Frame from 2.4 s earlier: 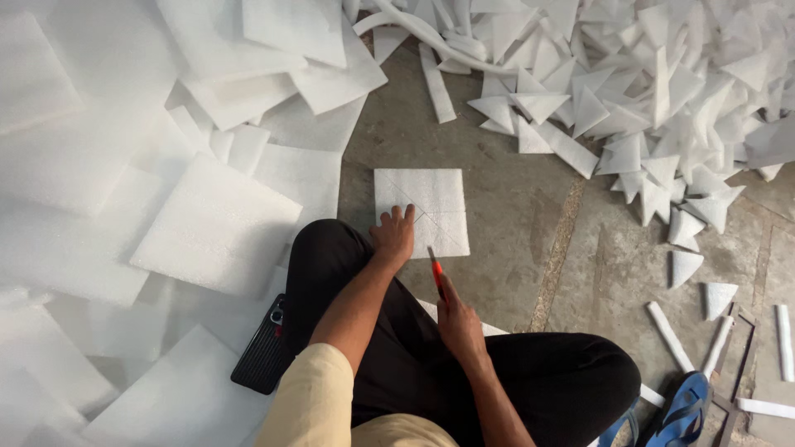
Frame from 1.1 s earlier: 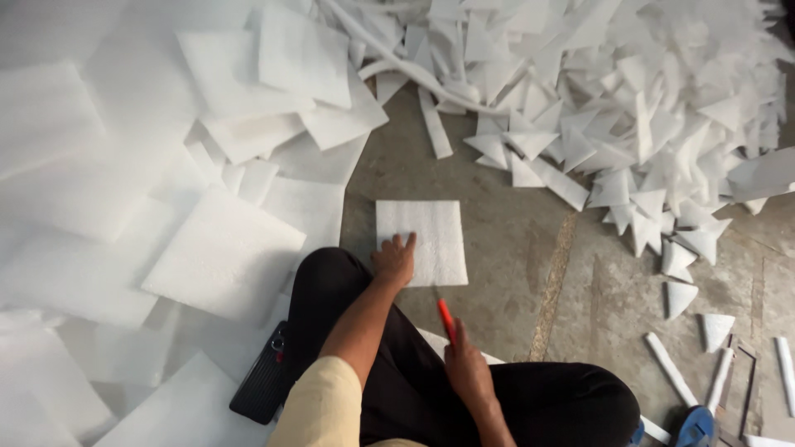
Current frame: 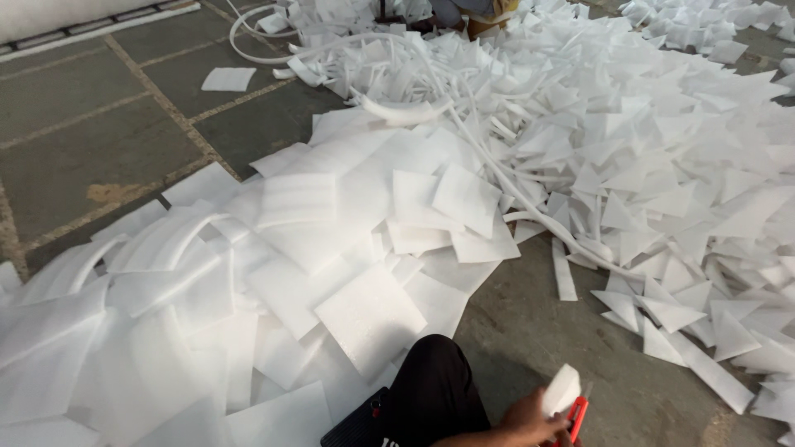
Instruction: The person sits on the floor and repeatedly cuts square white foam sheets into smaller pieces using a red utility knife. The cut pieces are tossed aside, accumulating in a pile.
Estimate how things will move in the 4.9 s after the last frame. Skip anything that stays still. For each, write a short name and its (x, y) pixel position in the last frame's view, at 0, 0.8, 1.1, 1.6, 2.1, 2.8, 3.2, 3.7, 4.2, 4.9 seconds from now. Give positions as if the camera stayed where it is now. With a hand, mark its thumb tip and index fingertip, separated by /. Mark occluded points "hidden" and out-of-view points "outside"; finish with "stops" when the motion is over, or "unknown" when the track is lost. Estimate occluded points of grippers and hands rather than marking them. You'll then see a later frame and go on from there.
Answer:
red utility knife: (576, 416) (558, 422) (551, 416) (580, 415) (570, 401) (605, 427) (606, 418) (595, 420) outside (536, 369)
white foam square: (560, 391) (522, 411) (526, 431) (533, 405) (537, 430) (720, 98) hidden hidden hidden hidden
white foam square: (370, 319) (370, 319) (370, 319) (370, 319) (370, 319) (370, 319) (370, 319) (424, 272) (535, 360) (525, 374)
left hand: (561, 421)/(543, 395) (528, 400)/(523, 382) outside/(534, 431) (522, 399)/(512, 371) (537, 441)/(548, 395) (665, 205)/(678, 157) (424, 292)/(406, 250) (418, 261)/(410, 248) (519, 403)/(536, 391) (502, 374)/(513, 347)
right hand: (535, 407)/(547, 401) (526, 415)/(545, 404) (518, 419)/(538, 395) (539, 404)/(557, 402) (565, 406)/(562, 411) (619, 422)/(586, 411) (608, 422)/(581, 413) (571, 427)/(569, 422) (610, 441)/(616, 438) (530, 396)/(544, 370)

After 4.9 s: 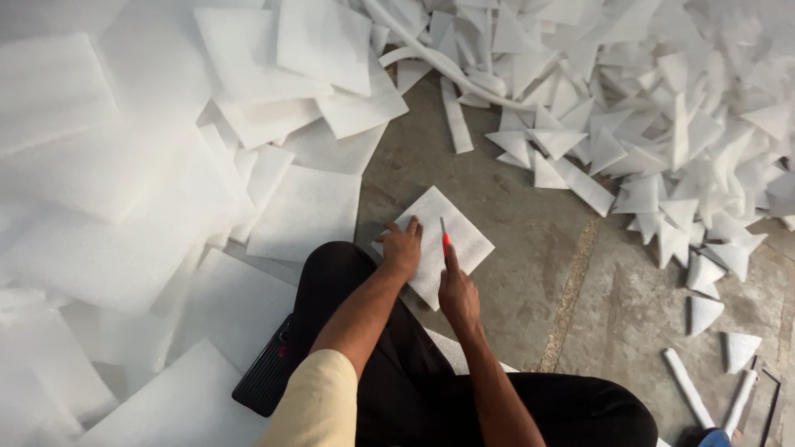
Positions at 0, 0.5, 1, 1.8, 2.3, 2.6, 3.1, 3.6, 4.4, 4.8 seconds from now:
red utility knife: (446, 243) (439, 203) (442, 292) (448, 234) (443, 208) (445, 302) (452, 266) (442, 221) (454, 311) (446, 218)
left hand: (413, 253)/(419, 222) (413, 260)/(422, 224) (415, 255)/(420, 222) (421, 262)/(427, 226) (418, 258)/(425, 226) (421, 261)/(425, 225) (432, 280)/(425, 232) (422, 273)/(423, 229) (426, 256)/(425, 246) (424, 253)/(429, 222)
right hand: (444, 272)/(454, 242) (440, 228)/(444, 200) (447, 319)/(447, 291) (449, 260)/(454, 233) (447, 230)/(449, 206) (452, 327)/(451, 302) (456, 294)/(461, 268) (445, 243)/(449, 218) (459, 340)/(463, 309) (446, 244)/(452, 218)

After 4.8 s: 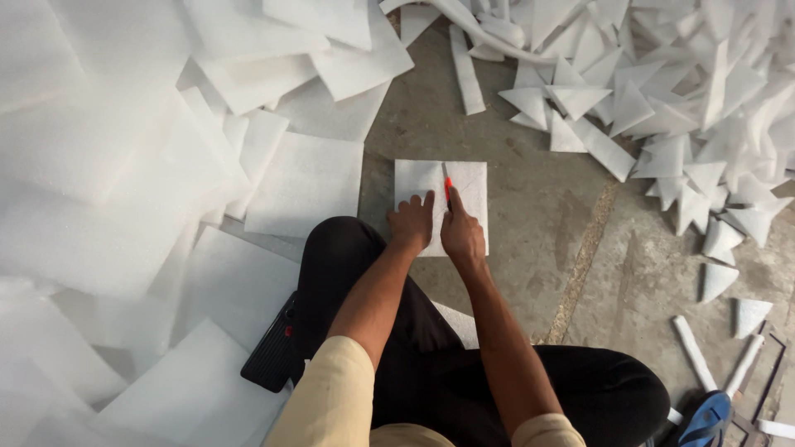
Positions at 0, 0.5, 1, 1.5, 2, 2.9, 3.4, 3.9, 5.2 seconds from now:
red utility knife: (448, 187) (448, 250) (453, 245) (459, 240) (479, 250) (484, 257) (485, 246) (521, 237) hidden
white foam square: (442, 209) (438, 199) (460, 209) (438, 227) (442, 254) (457, 271) (457, 281) outside hidden
white foam square: (306, 185) (306, 185) (306, 185) (306, 185) (306, 185) (306, 185) (306, 185) (306, 185) (406, 147)
left hand: (424, 224)/(429, 191) (421, 217)/(425, 185) (435, 213)/(438, 190) (457, 236)/(441, 220) (438, 233)/(438, 218) (454, 280)/(454, 258) (461, 290)/(454, 241) (578, 6)/outside (389, 169)/(401, 155)
right hand: (448, 215)/(455, 187) (456, 278)/(454, 246) unknown

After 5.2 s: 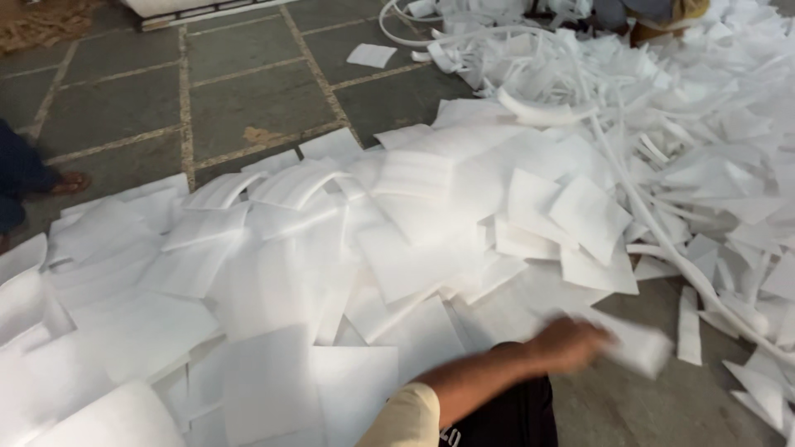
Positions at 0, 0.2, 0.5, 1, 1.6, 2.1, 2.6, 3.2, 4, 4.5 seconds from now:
red utility knife: hidden hidden outside outside outside (634, 379) (627, 385) outside (639, 371) outside
white foam square: (617, 340) (664, 441) outside outside (600, 418) (605, 425) (607, 423) (612, 416) (610, 425) (608, 426)
left hand: (588, 351)/(604, 348) outside (638, 423)/(626, 404) (592, 420)/(590, 418) (566, 393)/(593, 379) (569, 422)/(600, 380) (570, 422)/(601, 379) (581, 417)/(589, 402) (577, 430)/(602, 382) (576, 435)/(600, 387)

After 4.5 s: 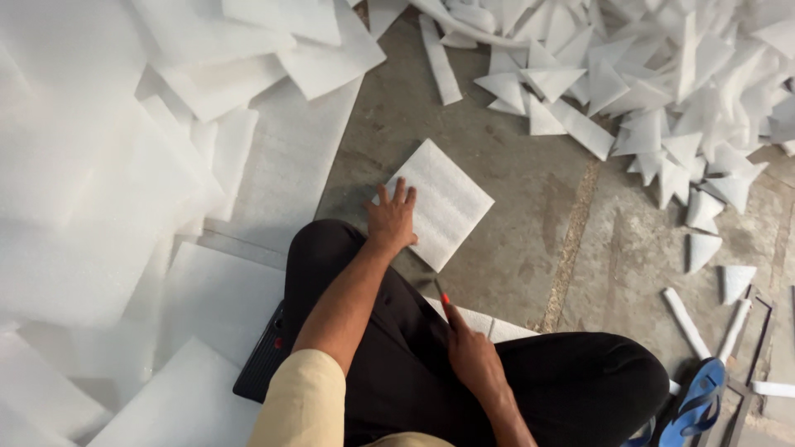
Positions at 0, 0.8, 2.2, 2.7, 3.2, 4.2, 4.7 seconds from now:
red utility knife: (445, 302) (433, 178) (433, 178) (445, 271) (499, 233) (461, 225) (471, 233)
white foam square: (432, 205) (431, 205) (428, 204) (432, 203) (449, 226) (429, 231) (448, 267)
left hand: (415, 245)/(411, 188) (419, 241)/(410, 187) (411, 220)/(417, 186) (410, 220)/(419, 184) (417, 224)/(418, 196) (419, 203)/(418, 191) (442, 252)/(444, 240)
right hand: (453, 329)/(452, 293) (435, 207)/(440, 178) (436, 208)/(440, 178) (450, 301)/(452, 267) (487, 247)/(493, 239) (440, 241)/(441, 236) (454, 256)/(471, 232)

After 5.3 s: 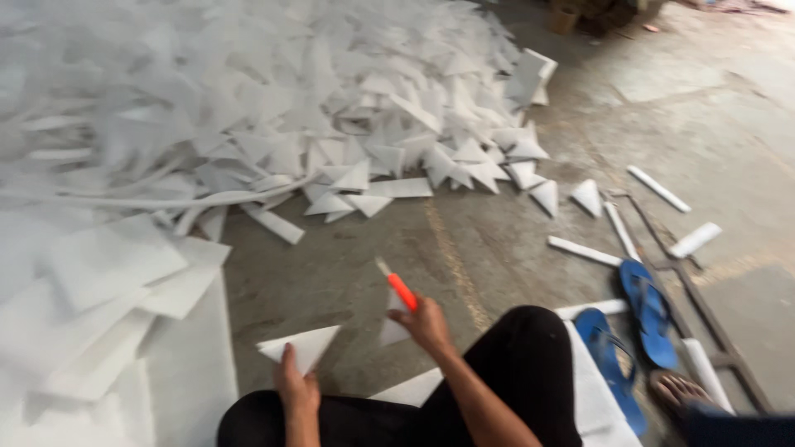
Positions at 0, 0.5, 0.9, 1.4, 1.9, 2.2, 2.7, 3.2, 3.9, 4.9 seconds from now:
red utility knife: (401, 291) (388, 299) (463, 256) (427, 288) (435, 300) (431, 299) (419, 299) (408, 291) (406, 304) (464, 280)
white foam square: (302, 348) (389, 350) (368, 270) hidden hidden hidden hidden hidden hidden hidden
white foam square: (186, 276) (186, 276) (186, 276) (186, 276) (178, 271) (176, 266) (161, 254) outside (228, 352) (376, 308)
white foam square: (106, 261) (106, 261) (106, 261) (106, 261) (106, 261) (71, 243) (52, 250) outside (105, 402) (160, 381)
white foam square: (68, 329) (68, 329) (68, 329) (68, 329) (68, 329) (7, 320) outside outside outside outside
left hand: (308, 345)/(302, 336) (394, 369)/(377, 322) (370, 271)/(377, 234) (227, 243)/(195, 220) (174, 326)/(152, 270) (155, 308)/(145, 265) (121, 305)/(114, 267) outside (237, 404)/(212, 381) (341, 346)/(324, 332)
right hand: (386, 315)/(400, 305) (386, 316)/(395, 299) (450, 270)/(449, 277) (419, 302)/(425, 299) (428, 313)/(434, 307) (424, 311)/(430, 303) (409, 301)/(416, 294) (401, 303)/(409, 293) (406, 317)/(414, 309) (442, 289)/(448, 286)

